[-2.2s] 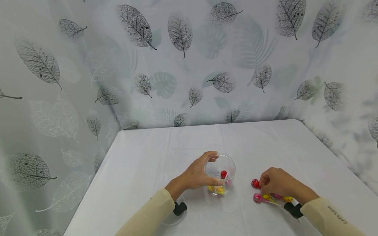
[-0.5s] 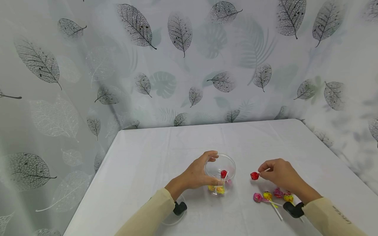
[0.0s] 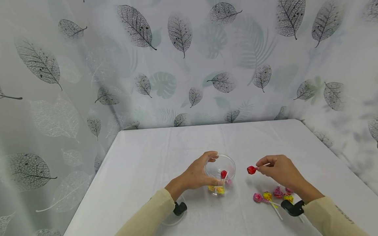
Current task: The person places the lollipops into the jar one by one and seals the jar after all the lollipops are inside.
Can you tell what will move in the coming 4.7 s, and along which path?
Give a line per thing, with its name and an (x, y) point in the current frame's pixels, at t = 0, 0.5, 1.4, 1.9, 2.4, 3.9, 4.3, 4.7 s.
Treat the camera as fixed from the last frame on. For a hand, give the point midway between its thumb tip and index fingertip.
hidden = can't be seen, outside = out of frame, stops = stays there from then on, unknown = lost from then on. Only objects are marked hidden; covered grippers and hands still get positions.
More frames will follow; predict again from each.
red lollipop: (252, 170) (251, 163) (244, 158) (237, 160) (233, 164) (231, 169) (223, 172) (223, 172)
right hand: (258, 168) (257, 162) (252, 155) (245, 157) (240, 161) (237, 164) (238, 161) (242, 161)

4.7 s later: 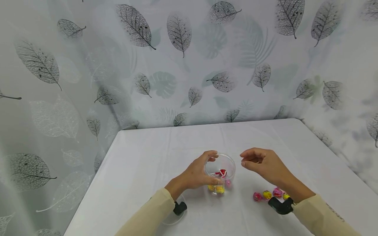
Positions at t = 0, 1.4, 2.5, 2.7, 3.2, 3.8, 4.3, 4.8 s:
pink lollipop: (289, 187) (289, 187) (283, 180) (281, 180) (281, 178) (277, 172) (271, 168) (265, 165)
right hand: (242, 160) (285, 170) (295, 181) (293, 179) (288, 174) (284, 170) (277, 165) (271, 161)

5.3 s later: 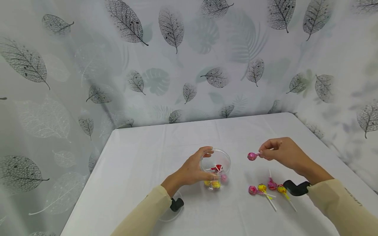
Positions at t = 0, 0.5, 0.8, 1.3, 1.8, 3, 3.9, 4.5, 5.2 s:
pink lollipop: (253, 156) (246, 154) (241, 153) (232, 155) (227, 159) hidden hidden hidden hidden
pink lollipop: (272, 185) (272, 185) (272, 185) (272, 185) (272, 185) (272, 185) (272, 185) (274, 185) (262, 177)
right hand: (260, 154) (254, 151) (250, 150) (241, 152) (235, 155) (249, 154) (272, 172) (272, 173) (272, 169)

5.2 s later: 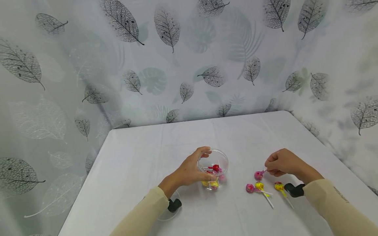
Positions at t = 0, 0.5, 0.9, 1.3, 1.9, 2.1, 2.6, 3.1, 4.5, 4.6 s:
pink lollipop: (259, 175) (256, 170) (252, 167) (250, 162) (241, 156) (238, 155) (228, 156) (222, 159) hidden hidden
right hand: (268, 167) (267, 164) (265, 162) (262, 157) (255, 150) (252, 148) (242, 149) (237, 152) (243, 156) (247, 157)

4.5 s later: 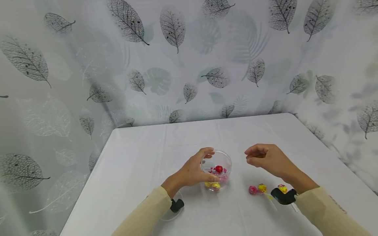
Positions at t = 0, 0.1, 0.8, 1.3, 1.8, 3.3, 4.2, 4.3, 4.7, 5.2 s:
yellow lollipop: (282, 189) (282, 189) (282, 189) (282, 189) (285, 188) (272, 169) (256, 158) (255, 157) (249, 155) (239, 155)
right hand: (247, 158) (251, 158) (277, 166) (286, 184) (288, 194) (276, 168) (262, 156) (260, 156) (254, 154) (245, 154)

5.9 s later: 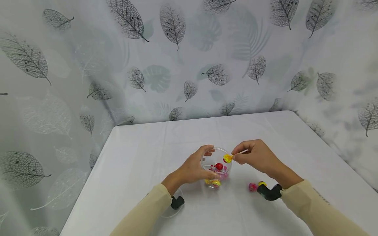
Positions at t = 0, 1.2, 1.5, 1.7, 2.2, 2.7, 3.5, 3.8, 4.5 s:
yellow lollipop: (228, 158) (220, 172) stops
pink lollipop: (253, 187) (253, 187) (253, 187) (253, 187) (253, 187) (254, 185) (253, 179) (250, 173) (248, 165)
right hand: (234, 157) (246, 159) (254, 166) (259, 173) (269, 190) (269, 191) (264, 177) (262, 171) (260, 162)

